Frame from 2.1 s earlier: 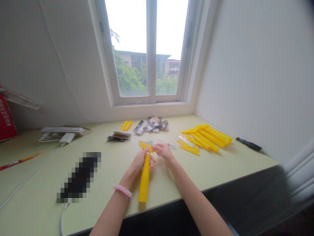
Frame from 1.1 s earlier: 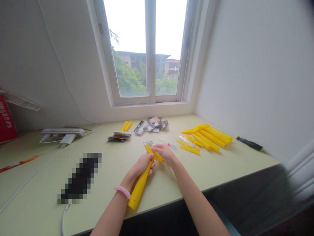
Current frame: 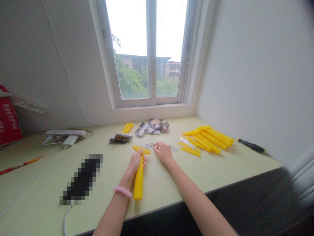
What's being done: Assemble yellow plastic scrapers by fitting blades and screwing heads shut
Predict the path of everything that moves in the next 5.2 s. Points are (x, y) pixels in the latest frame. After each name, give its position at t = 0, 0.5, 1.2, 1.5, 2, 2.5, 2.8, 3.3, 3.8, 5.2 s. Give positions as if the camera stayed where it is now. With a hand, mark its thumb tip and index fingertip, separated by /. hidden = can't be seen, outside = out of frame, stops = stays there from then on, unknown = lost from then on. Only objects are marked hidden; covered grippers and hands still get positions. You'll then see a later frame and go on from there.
yellow plastic scraper: (140, 170) (141, 173) (142, 175) (143, 176) (143, 176) (143, 177) (141, 171) stops
right hand: (157, 148)/(154, 147) (155, 147)/(154, 148) (155, 145)/(154, 145) (149, 149)/(148, 149) (148, 151)/(148, 150) (149, 148)/(149, 147) (157, 146)/(154, 146) (155, 149)/(152, 150) (156, 151)/(153, 151) (152, 151)/(151, 151)

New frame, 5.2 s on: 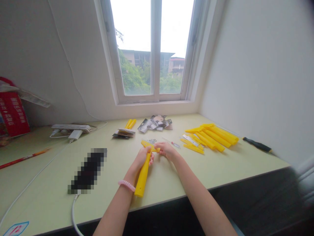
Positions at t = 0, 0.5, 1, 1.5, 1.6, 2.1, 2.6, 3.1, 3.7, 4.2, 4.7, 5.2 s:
yellow plastic scraper: (145, 168) (149, 162) (149, 164) (150, 165) (150, 165) (149, 167) (140, 156) (138, 152) (138, 153) (140, 155) stops
left hand: (153, 146)/(154, 151) (151, 146)/(149, 140) (155, 155)/(160, 147) (156, 156)/(160, 147) (156, 156)/(160, 147) (153, 157)/(159, 147) (142, 143)/(138, 137) (140, 139)/(135, 135) (142, 142)/(140, 136) (147, 144)/(146, 137) stops
right hand: (155, 147)/(154, 147) (160, 145)/(160, 145) (161, 145)/(161, 146) (161, 146)/(161, 146) (161, 146)/(161, 146) (159, 146)/(159, 146) (155, 143)/(153, 143) (152, 145)/(149, 147) (159, 138)/(156, 137) (155, 140)/(153, 139) stops

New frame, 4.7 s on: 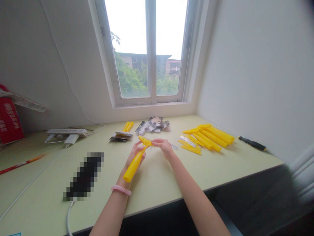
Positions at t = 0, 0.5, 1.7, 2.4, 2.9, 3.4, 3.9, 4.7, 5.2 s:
small clear-handled screwdriver: (172, 146) (172, 146) (172, 146) (172, 144) (172, 143) (167, 137) stops
right hand: (152, 144)/(151, 143) (152, 144)/(151, 143) (152, 145)/(153, 144) (162, 137)/(161, 138) (173, 141)/(173, 143) (172, 134)/(171, 134) (169, 135)/(168, 135) stops

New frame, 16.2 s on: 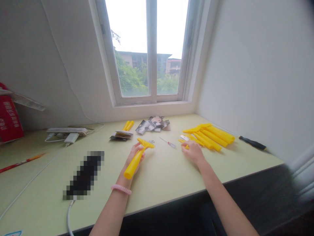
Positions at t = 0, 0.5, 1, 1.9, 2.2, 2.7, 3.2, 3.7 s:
right hand: (184, 146)/(182, 145) (183, 147)/(181, 149) (154, 144)/(155, 145) (153, 146)/(155, 147) (154, 145)/(154, 146) (154, 145)/(153, 144) (154, 146)/(153, 147) (155, 146)/(155, 147)

